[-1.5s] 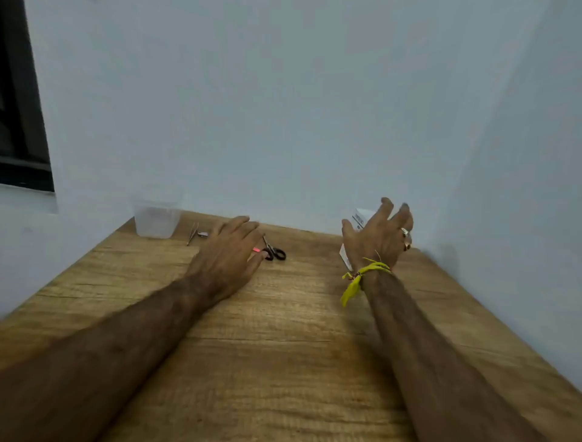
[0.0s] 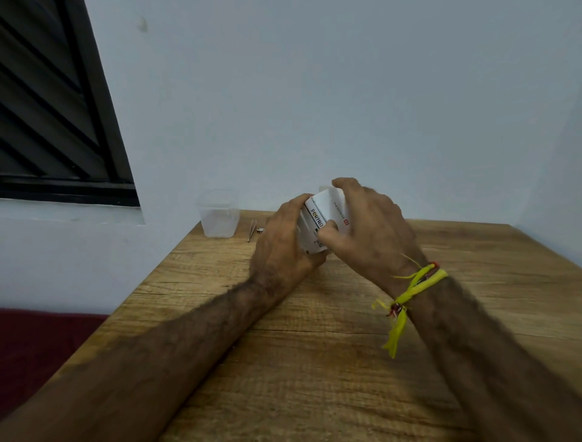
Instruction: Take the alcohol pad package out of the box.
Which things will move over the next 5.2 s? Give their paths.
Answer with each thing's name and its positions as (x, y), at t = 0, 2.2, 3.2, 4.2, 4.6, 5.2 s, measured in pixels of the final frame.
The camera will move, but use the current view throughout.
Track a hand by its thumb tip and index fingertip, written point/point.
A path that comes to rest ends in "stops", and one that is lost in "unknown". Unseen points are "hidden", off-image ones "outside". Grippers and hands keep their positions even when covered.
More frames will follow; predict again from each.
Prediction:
white cardboard box: (323, 220) (323, 228) (323, 226) (344, 243) (350, 245) (318, 204)
green and orange sachet: hidden hidden (340, 214) (400, 175) (356, 185) (347, 164)
left hand: (333, 248)/(309, 198) (323, 251)/(325, 196) (339, 252)/(320, 189) (357, 216)/(339, 201) (372, 244)/(332, 191) (344, 226)/(300, 163)
right hand: (326, 220)/(333, 177) (328, 229)/(315, 217) (351, 199)/(347, 188) (417, 177)/(419, 165) (369, 162)/(375, 208) (335, 182)/(340, 173)

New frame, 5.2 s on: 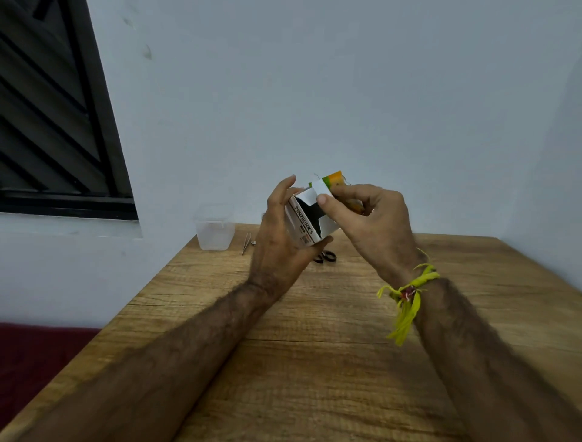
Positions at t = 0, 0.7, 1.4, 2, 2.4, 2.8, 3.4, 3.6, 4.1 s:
white cardboard box: (309, 217) (303, 214) (336, 209) (404, 234) stops
green and orange sachet: (334, 180) (323, 185) (371, 185) (444, 209) (453, 203) (351, 193) (284, 240) (278, 240) (280, 244)
left hand: (332, 238)/(290, 179) (328, 237)/(291, 182) (332, 263)/(277, 185) (312, 258)/(291, 224) (303, 255)/(288, 225) (344, 259)/(313, 191) (300, 258)/(277, 218) (295, 260)/(273, 220) (293, 261)/(275, 223)
right hand: (322, 197)/(327, 189) (312, 215)/(312, 201) (333, 208)/(367, 185) (392, 211)/(434, 212) (389, 205)/(439, 206) (356, 208)/(351, 192) (302, 225)/(301, 224) (291, 236)/(287, 232) (297, 237)/(293, 234)

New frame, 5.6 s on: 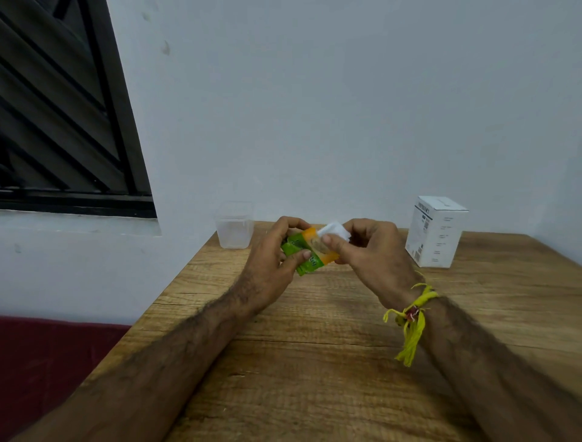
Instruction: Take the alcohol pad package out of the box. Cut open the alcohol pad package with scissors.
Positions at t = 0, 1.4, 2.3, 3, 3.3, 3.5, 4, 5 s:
green and orange sachet: (309, 250) hidden (252, 272) stops
white alcohol pad: (334, 232) (416, 207) (390, 231) (393, 228) (396, 223) (396, 227) (369, 234) (367, 240)
small black-handled scissors: (345, 254) (345, 254) (348, 253) (350, 267) (358, 255) (354, 250) (327, 261) (331, 271)
left hand: (307, 250)/(307, 227) (304, 266)/(304, 256) (356, 245)/(338, 254) (364, 269)/(337, 257) (370, 264)/(361, 263) (363, 261)/(359, 254) (338, 273)/(324, 265) (344, 281)/(331, 271)
right hand: (327, 231)/(331, 236) (410, 210)/(416, 211) (384, 224)/(396, 227) (393, 223)/(399, 225) (393, 226)/(399, 223) (390, 229)/(399, 226) (370, 231)/(372, 234) (362, 243)/(367, 237)

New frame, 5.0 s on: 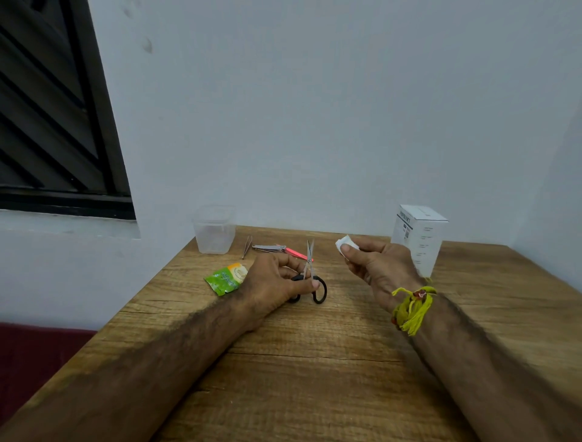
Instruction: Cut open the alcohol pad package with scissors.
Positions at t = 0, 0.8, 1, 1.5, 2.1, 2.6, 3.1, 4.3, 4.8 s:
white alcohol pad: (346, 245) (308, 247) (306, 248) (302, 255) (299, 251) (297, 253) (302, 253) (302, 258) (300, 249)
left hand: (320, 287)/(308, 276) (325, 284)/(322, 273) (322, 285)/(320, 274) (317, 285)/(318, 273) (320, 286)/(318, 276) (319, 289)/(316, 278) (319, 289)/(316, 278) (321, 284)/(319, 262) (323, 284)/(309, 254)
right hand: (340, 248)/(346, 242) (319, 249)/(312, 240) (314, 250)/(309, 242) (311, 256)/(306, 252) (315, 254)/(309, 249) (313, 256)/(308, 252) (314, 253)/(310, 251) (314, 263)/(309, 254) (312, 251)/(308, 250)

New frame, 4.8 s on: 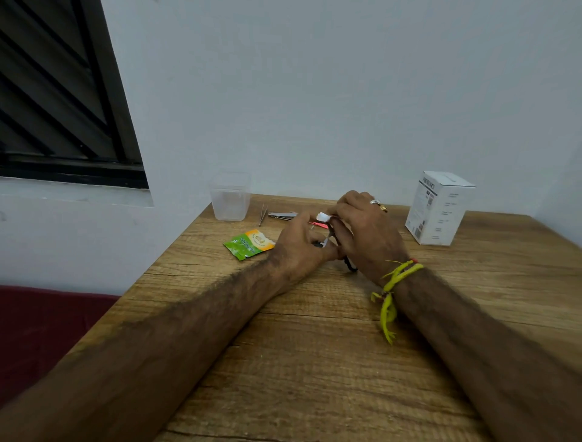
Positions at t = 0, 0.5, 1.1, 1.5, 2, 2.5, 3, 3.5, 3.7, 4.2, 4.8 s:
white alcohol pad: (323, 218) (344, 213) (338, 241) (334, 248) (325, 243) (324, 246) (332, 251) (332, 254) (338, 258) (352, 273) (353, 275)
small black-handled scissors: (334, 245) (333, 244) (330, 240) (327, 245) (323, 242) (321, 241) (326, 241) (324, 236) (328, 239) (333, 243) (327, 245)
left hand: (346, 253)/(331, 223) (343, 248)/(334, 234) (328, 216)/(333, 233) (328, 227)/(327, 231) (327, 225)/(325, 227) (324, 224)/(324, 227) (326, 227)/(325, 230) (325, 224)/(323, 226) (328, 229)/(325, 229) (330, 232)/(326, 231) (328, 234)/(327, 235)
right hand: (335, 220)/(330, 218) (355, 215)/(350, 211) (349, 236)/(340, 231) (345, 244)/(337, 241) (340, 241)/(331, 236) (340, 247)/(325, 241) (343, 252)/(335, 248) (345, 255)/(339, 253) (348, 258)/(342, 259) (355, 268)/(345, 268) (366, 274)/(355, 273)

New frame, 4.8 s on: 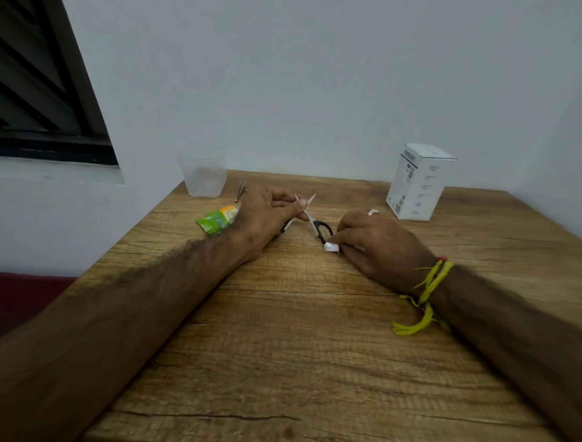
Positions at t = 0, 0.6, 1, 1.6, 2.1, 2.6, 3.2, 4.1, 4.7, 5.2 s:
white alcohol pad: (332, 247) (339, 236) (325, 221) (335, 218) (332, 227) (320, 225) (323, 226) (327, 222) (326, 226) (325, 229)
small black-handled scissors: (306, 217) (313, 215) (309, 212) (309, 212) (318, 213) (308, 211) (310, 213) (315, 211) (316, 214) (310, 215)
right hand: (344, 245)/(335, 245) (344, 235)/(339, 233) (333, 225)/(332, 225) (335, 220)/(334, 223) (331, 221)/(327, 223) (323, 227)/(321, 230) (329, 231)/(321, 234) (329, 221)/(328, 227) (342, 230)/(333, 230) (328, 235)/(325, 237)

